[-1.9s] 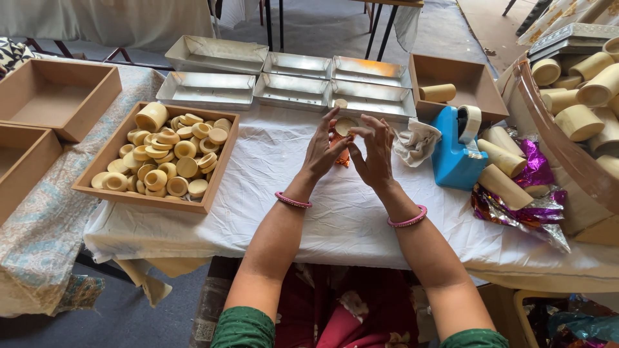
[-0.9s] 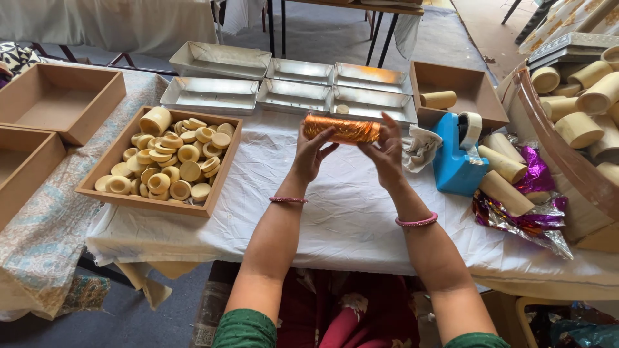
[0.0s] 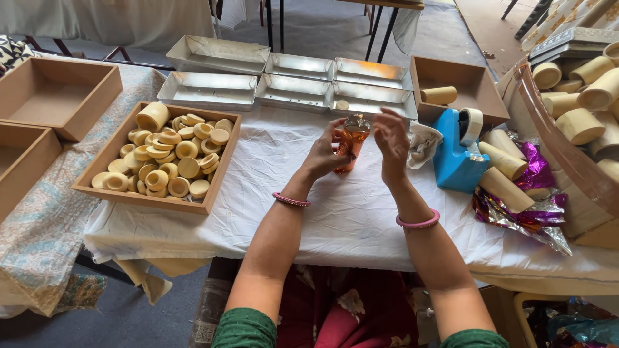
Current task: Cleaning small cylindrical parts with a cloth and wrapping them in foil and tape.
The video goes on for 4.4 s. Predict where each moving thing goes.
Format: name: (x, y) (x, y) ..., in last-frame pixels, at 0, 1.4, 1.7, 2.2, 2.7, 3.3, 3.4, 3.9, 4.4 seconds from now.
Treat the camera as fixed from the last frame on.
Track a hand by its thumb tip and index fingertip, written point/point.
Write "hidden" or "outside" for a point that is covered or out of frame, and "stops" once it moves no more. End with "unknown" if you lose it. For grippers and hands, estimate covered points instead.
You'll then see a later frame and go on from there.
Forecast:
left hand: (355, 159)/(346, 120) (360, 148)/(352, 121) (362, 147)/(356, 115) (358, 146)/(357, 115) stops
right hand: (375, 128)/(372, 122) (352, 144)/(363, 134) (351, 142)/(356, 135) (351, 143)/(356, 132) (347, 144)/(351, 135) (348, 144)/(353, 135) (347, 144)/(352, 136) (344, 144)/(355, 131) (345, 142)/(354, 129)

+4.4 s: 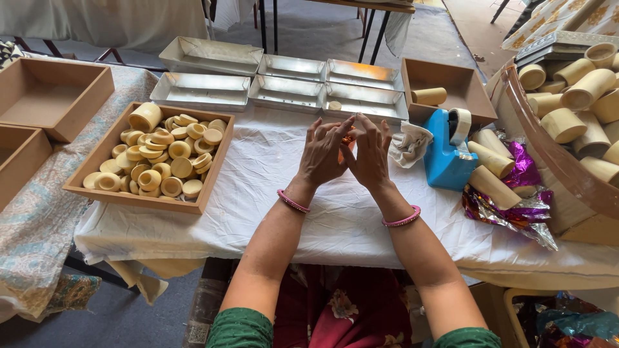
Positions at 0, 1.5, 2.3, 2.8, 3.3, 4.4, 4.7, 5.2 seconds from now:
orange foil-wrapped cylinder: (345, 146) (281, 143) (263, 163) (266, 158) (289, 151) (358, 149) stops
round wooden cap: hidden hidden hidden hidden (224, 122) (354, 132) stops
left hand: (348, 148)/(350, 115) (361, 148)/(364, 117) (377, 161)/(363, 115) (375, 159)/(366, 116) (377, 160)/(366, 120) (354, 142)/(344, 110) stops
right hand: (339, 143)/(348, 130) (350, 154)/(364, 133) (217, 159)/(210, 158) (201, 166)/(198, 140) (255, 124)/(252, 108) (356, 127)/(351, 122) (356, 130)/(350, 125) (358, 133)/(352, 120)

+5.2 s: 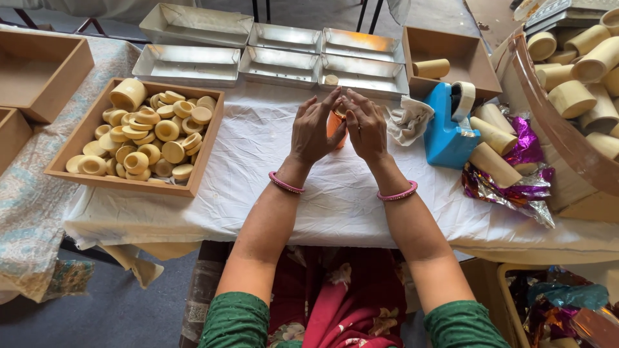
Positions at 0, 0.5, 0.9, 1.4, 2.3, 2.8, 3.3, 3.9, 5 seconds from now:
orange foil-wrapped cylinder: (337, 127) (331, 126) (317, 115) (238, 17) (283, 13) (308, 14) (334, 15) stops
round wooden cap: (340, 107) (341, 111) (329, 108) (332, 61) (335, 15) hidden hidden (343, 4) (343, 4)
left hand: (346, 120)/(336, 86) (334, 114)/(315, 78) (339, 111)/(328, 89) (352, 137)/(343, 97) (360, 133)/(351, 91) (353, 141)/(351, 107) (355, 128)/(331, 89) (365, 139)/(352, 112) (364, 153)/(356, 132)
right hand: (349, 111)/(343, 97) (342, 124)/(342, 106) (340, 137)/(354, 97) (354, 45)/(364, 28) (353, 36)/(373, 9) unknown

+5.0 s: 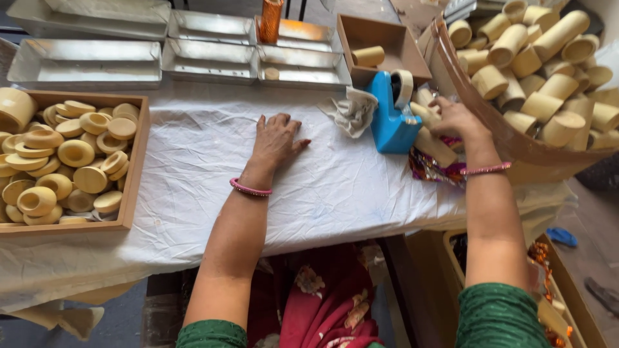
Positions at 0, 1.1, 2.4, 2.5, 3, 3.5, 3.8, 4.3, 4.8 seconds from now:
plain wooden cylinder: (427, 117) (235, 107) (270, 112) (259, 99) (276, 109) (288, 119) (257, 103) (262, 103) (280, 115)
off-white cleaning cloth: (352, 112) (352, 112) (282, 97) (268, 119) (286, 110) (307, 90) (257, 131) (263, 124) (294, 100)
left hand: (310, 143)/(299, 123) (250, 91)/(252, 89) (265, 91)/(270, 83) (245, 86)/(253, 78) (266, 93)/(272, 87) (283, 93)/(288, 96) (237, 85)/(255, 85) (249, 87)/(262, 87) (278, 95)/(277, 93)
right hand: (433, 132)/(432, 105) (282, 117)/(290, 98) (283, 109)/(280, 103) (271, 123)/(266, 118) (288, 116)/(282, 108) (305, 96)/(304, 88) (267, 135)/(261, 135) (274, 128)/(270, 121) (299, 102)/(299, 95)

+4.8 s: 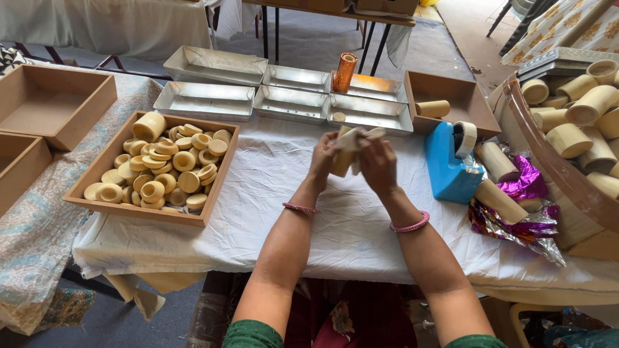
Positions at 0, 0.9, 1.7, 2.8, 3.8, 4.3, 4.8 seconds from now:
plain wooden cylinder: (343, 152) (333, 139) (341, 152) (339, 154) (329, 134) (342, 149) (344, 152)
off-white cleaning cloth: (356, 142) (331, 152) (359, 137) (355, 140) (329, 152) (355, 143) (363, 138)
left hand: (342, 139)/(342, 137) (322, 132)/(333, 134) (339, 136)/(347, 139) (330, 135)/(341, 140) (316, 128)/(325, 126) (330, 131)/(339, 131) (337, 136)/(343, 135)
right hand: (360, 145)/(361, 139) (336, 163)/(329, 154) (352, 148)/(351, 141) (347, 153)/(347, 151) (338, 158)/(336, 157) (354, 148)/(355, 144) (358, 146)/(357, 139)

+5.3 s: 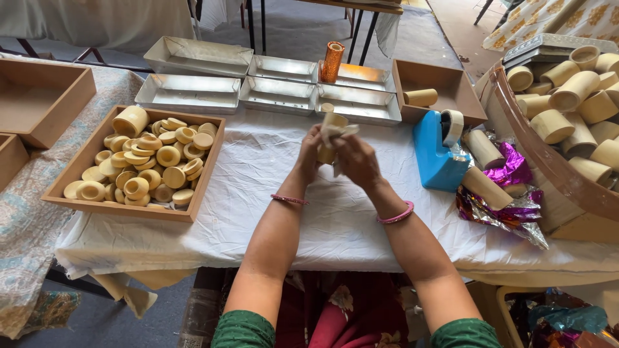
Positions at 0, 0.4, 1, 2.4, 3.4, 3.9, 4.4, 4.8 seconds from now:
plain wooden cylinder: (331, 138) (324, 131) (332, 135) (323, 137) (318, 132) (311, 134) stops
off-white cleaning cloth: (339, 135) (320, 150) (326, 148) (342, 145) (334, 131) (336, 133) stops
left hand: (320, 124)/(330, 125) (309, 123)/(322, 121) (324, 126)/(331, 122) (313, 125)/(319, 119) (328, 142)/(327, 125) (327, 140)/(331, 127) stops
right hand: (335, 152)/(330, 145) (328, 156)/(326, 152) (333, 155)/(331, 151) (340, 155)/(345, 143) (341, 144)/(340, 137) (340, 149)/(343, 147) (338, 155)/(341, 152) (336, 156)/(339, 155)

